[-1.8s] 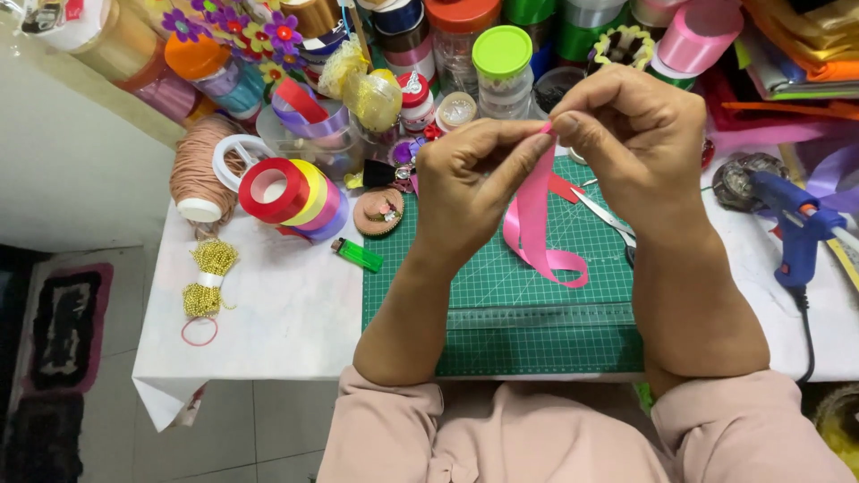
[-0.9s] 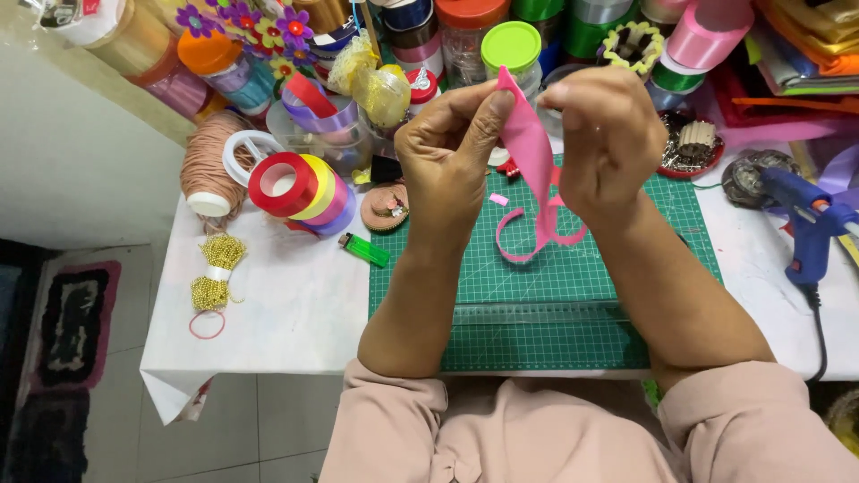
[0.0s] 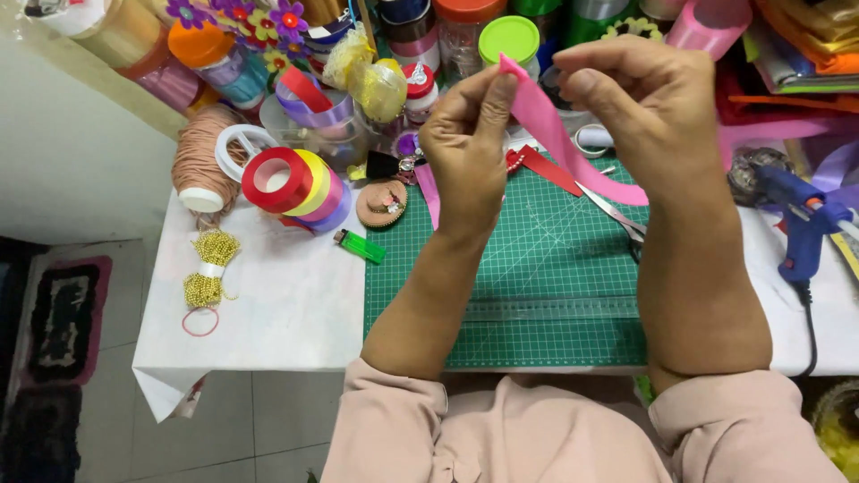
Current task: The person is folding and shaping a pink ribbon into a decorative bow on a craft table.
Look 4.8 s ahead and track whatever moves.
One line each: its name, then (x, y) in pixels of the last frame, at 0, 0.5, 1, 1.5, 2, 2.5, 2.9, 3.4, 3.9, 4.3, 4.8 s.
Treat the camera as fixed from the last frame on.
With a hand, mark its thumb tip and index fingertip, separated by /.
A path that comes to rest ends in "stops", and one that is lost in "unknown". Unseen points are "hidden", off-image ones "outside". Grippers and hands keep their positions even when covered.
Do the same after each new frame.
long pink satin ribbon: (557, 141) (541, 149) (551, 196) (526, 169) (528, 167) (535, 167) (554, 158) stops
left hand: (511, 84)/(513, 66) (532, 113)/(533, 96) (517, 134)/(515, 123) (497, 147)/(490, 132) (494, 157)/(490, 132) (495, 163)/(493, 137) (510, 173)/(512, 146) (512, 175)/(514, 149) (515, 176)/(516, 150) stops
right hand: (570, 72)/(560, 58) (536, 103)/(540, 109) (513, 149)/(527, 113) (508, 161)/(499, 165) (510, 157)/(500, 163) (513, 168)/(511, 162) (517, 161)/(518, 157) (517, 163)/(523, 158) stops

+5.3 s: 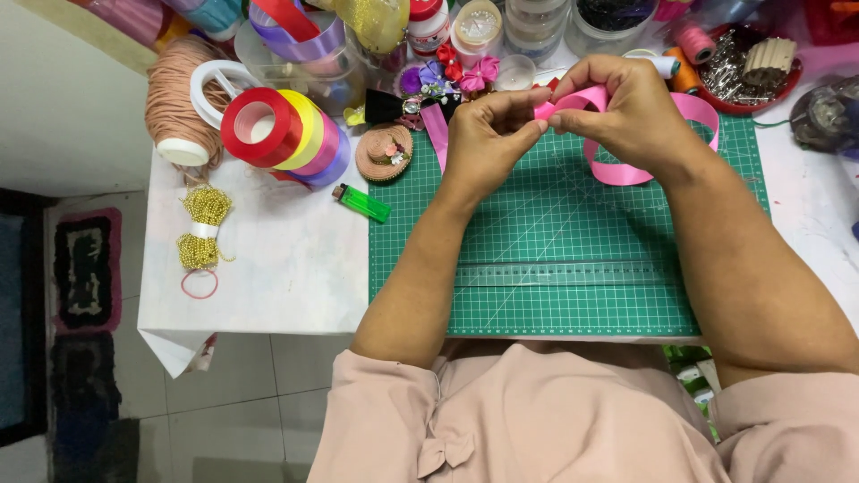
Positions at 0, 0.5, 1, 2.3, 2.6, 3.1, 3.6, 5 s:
long pink satin ribbon: (595, 99) (593, 92) (566, 80) (537, 120) (536, 119) (521, 129) (556, 117) (558, 114)
left hand: (548, 124)/(548, 92) (541, 123)/(538, 89) (516, 135)/(520, 104) (513, 127)/(523, 107) (516, 127)/(521, 108) (522, 128)/(527, 110) (528, 134)/(533, 87) (526, 139)/(524, 68)
right hand: (543, 120)/(555, 101) (552, 113)/(560, 89) (656, 30)/(670, 12) (526, 115)/(524, 120) (525, 114)/(526, 123) (521, 129)/(524, 125) (525, 124)/(527, 118) (524, 122)/(530, 115)

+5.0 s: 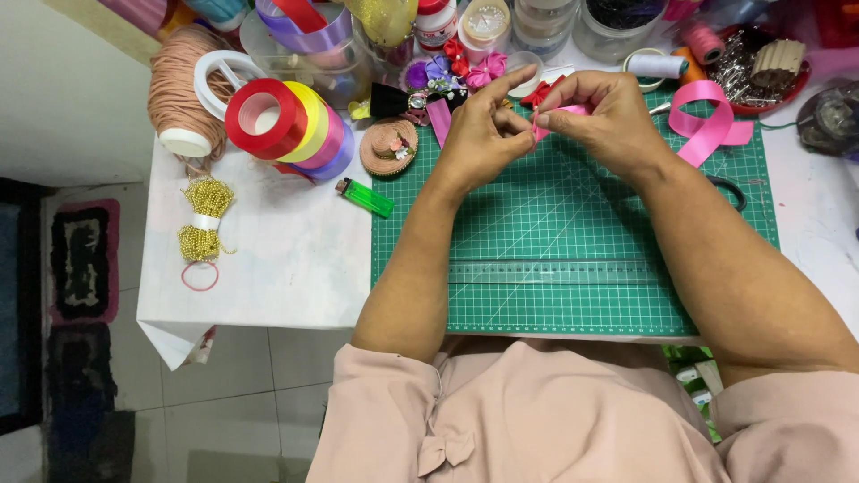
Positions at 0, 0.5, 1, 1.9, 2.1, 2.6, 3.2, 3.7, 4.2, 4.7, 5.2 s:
long pink satin ribbon: (566, 113) (570, 120) (613, 171) (605, 175) (605, 176) (600, 177) (592, 161) (605, 155) (598, 155) (587, 98) (580, 112)
left hand: (533, 137)/(534, 65) (537, 146)/(544, 72) (556, 110)/(551, 92) (567, 106)/(557, 106) (562, 104)/(557, 111) (564, 107)/(561, 91) (542, 98)/(544, 94) (549, 104)/(549, 98) (554, 103)/(556, 92) (545, 95)/(546, 90) (532, 92)/(531, 89)
right hand: (532, 119)/(538, 113) (536, 130)/(543, 113) (559, 87)/(582, 69) (565, 75)/(591, 61) (565, 78)/(590, 63) (552, 87)/(581, 74) (537, 103)/(550, 90) (545, 106)/(546, 93) (550, 108)/(549, 105) (543, 103)/(545, 97) (551, 92)/(550, 86)

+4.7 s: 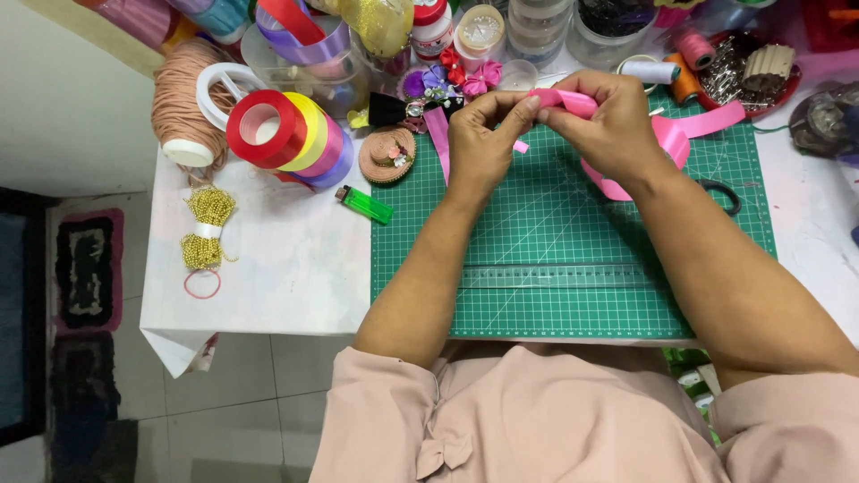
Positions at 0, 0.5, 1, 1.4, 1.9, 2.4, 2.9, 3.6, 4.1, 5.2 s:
long pink satin ribbon: (580, 105) (573, 118) (566, 168) (575, 165) (575, 165) (577, 165) (578, 165) (570, 164) stops
left hand: (538, 103)/(539, 98) (525, 100)/(525, 96) (531, 100)/(530, 96) (538, 104)/(540, 99) (542, 107)/(543, 100) (541, 109)/(542, 101) (543, 110)/(543, 104) (548, 110)/(519, 54) (547, 114)/(515, 48) (541, 115)/(498, 45)
right hand: (536, 111)/(538, 104) (544, 99)/(543, 94) (547, 94)/(549, 90) (542, 102)/(549, 93) (545, 97)/(549, 92) (541, 101)/(547, 95) (539, 104)/(540, 97) (543, 97)/(544, 104) (543, 98)/(542, 106) (538, 102)/(543, 109)

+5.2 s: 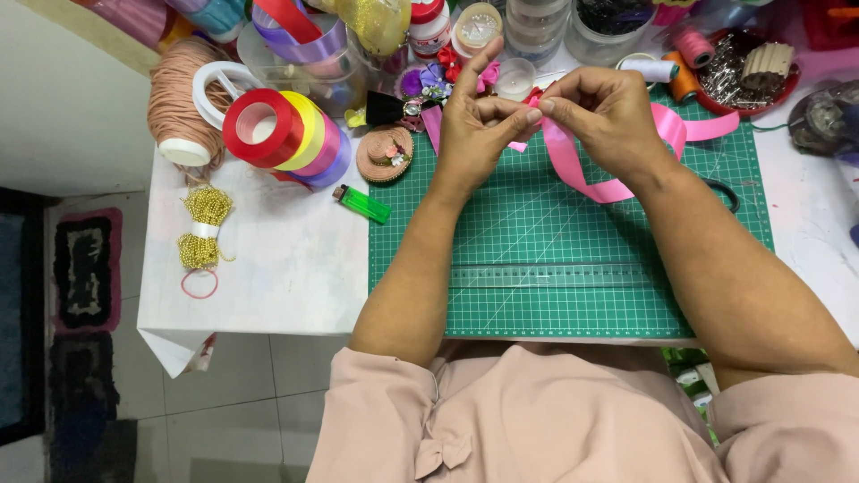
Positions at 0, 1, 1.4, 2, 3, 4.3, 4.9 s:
long pink satin ribbon: (566, 164) (562, 166) (562, 166) (554, 166) (555, 169) (561, 149) (538, 108)

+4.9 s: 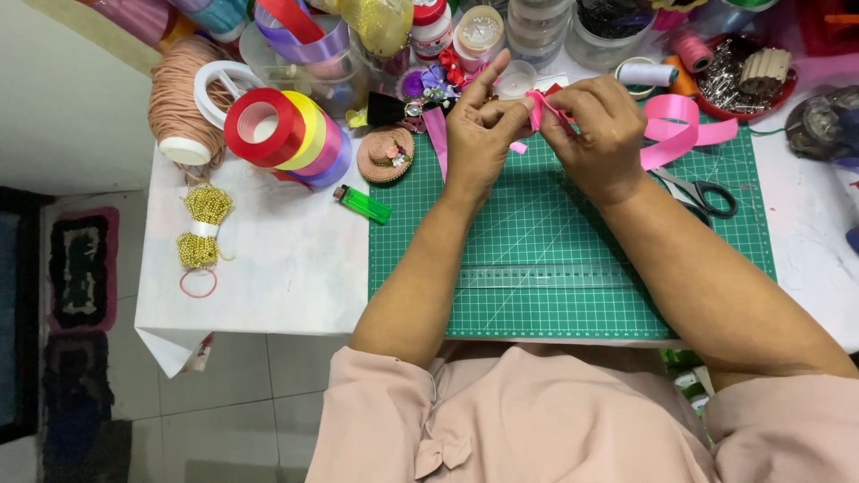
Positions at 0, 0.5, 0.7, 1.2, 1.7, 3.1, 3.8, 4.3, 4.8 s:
long pink satin ribbon: (540, 110) (528, 110) (528, 110) (525, 105) (521, 117) (566, 203) (567, 223) (567, 227) (575, 225)
left hand: (534, 103)/(502, 54) (526, 103)/(484, 49) (527, 103)/(491, 50) (522, 99)/(484, 52) (516, 97)/(469, 38) (536, 111)/(481, 45) (540, 136)/(537, 81) (541, 121)/(496, 55) (547, 123)/(507, 56)
right hand: (542, 96)/(552, 105) (531, 101)/(539, 104) (530, 101)/(538, 104) (531, 103)/(528, 97) (528, 106)/(520, 92) (548, 88)/(545, 97) (552, 118)/(546, 118) (555, 99)/(542, 96) (545, 106)/(550, 114)

